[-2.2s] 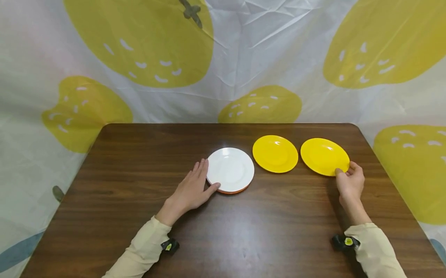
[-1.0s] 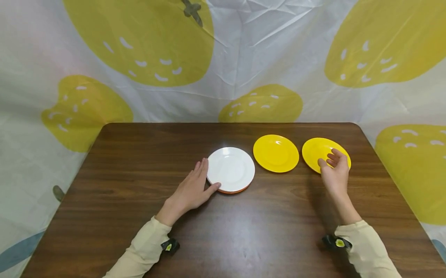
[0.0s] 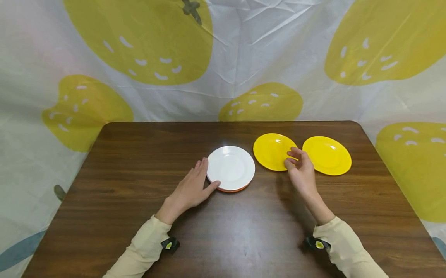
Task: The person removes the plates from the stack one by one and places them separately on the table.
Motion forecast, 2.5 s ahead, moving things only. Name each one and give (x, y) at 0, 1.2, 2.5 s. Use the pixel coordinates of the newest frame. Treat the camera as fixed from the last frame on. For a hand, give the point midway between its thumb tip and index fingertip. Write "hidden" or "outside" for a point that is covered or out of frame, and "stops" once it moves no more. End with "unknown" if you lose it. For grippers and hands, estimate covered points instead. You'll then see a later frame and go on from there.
white plate: (231, 168) (229, 167) (219, 161)
left hand: (216, 168) (212, 168) (201, 162)
right hand: (287, 154) (255, 167) (250, 165)

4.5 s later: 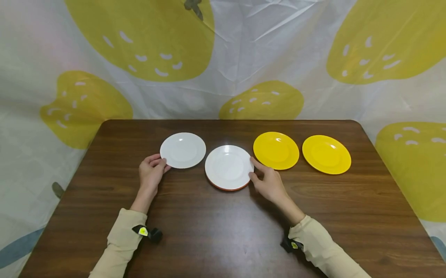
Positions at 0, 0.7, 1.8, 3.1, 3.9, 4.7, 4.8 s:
white plate: (229, 167) (229, 167) (229, 167) (222, 167) (202, 158) (177, 158) (174, 157)
left hand: (170, 156) (170, 154) (207, 163) (205, 166) (186, 161) (163, 163) (160, 162)

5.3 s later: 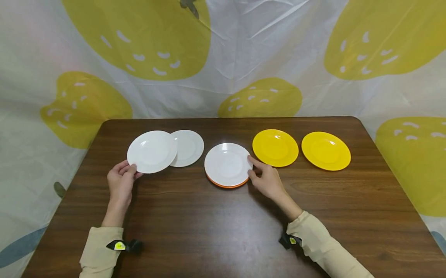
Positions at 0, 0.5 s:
white plate: (152, 151) (138, 153)
left hand: (142, 161) (130, 163)

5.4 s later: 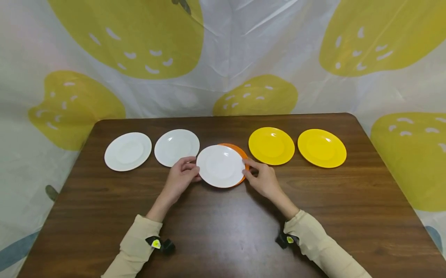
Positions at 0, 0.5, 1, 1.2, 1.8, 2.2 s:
white plate: (220, 166) (217, 168) (203, 168) (195, 169) (175, 176) (158, 182)
left hand: (202, 162) (200, 165) (186, 166) (179, 166) (159, 173) (142, 179)

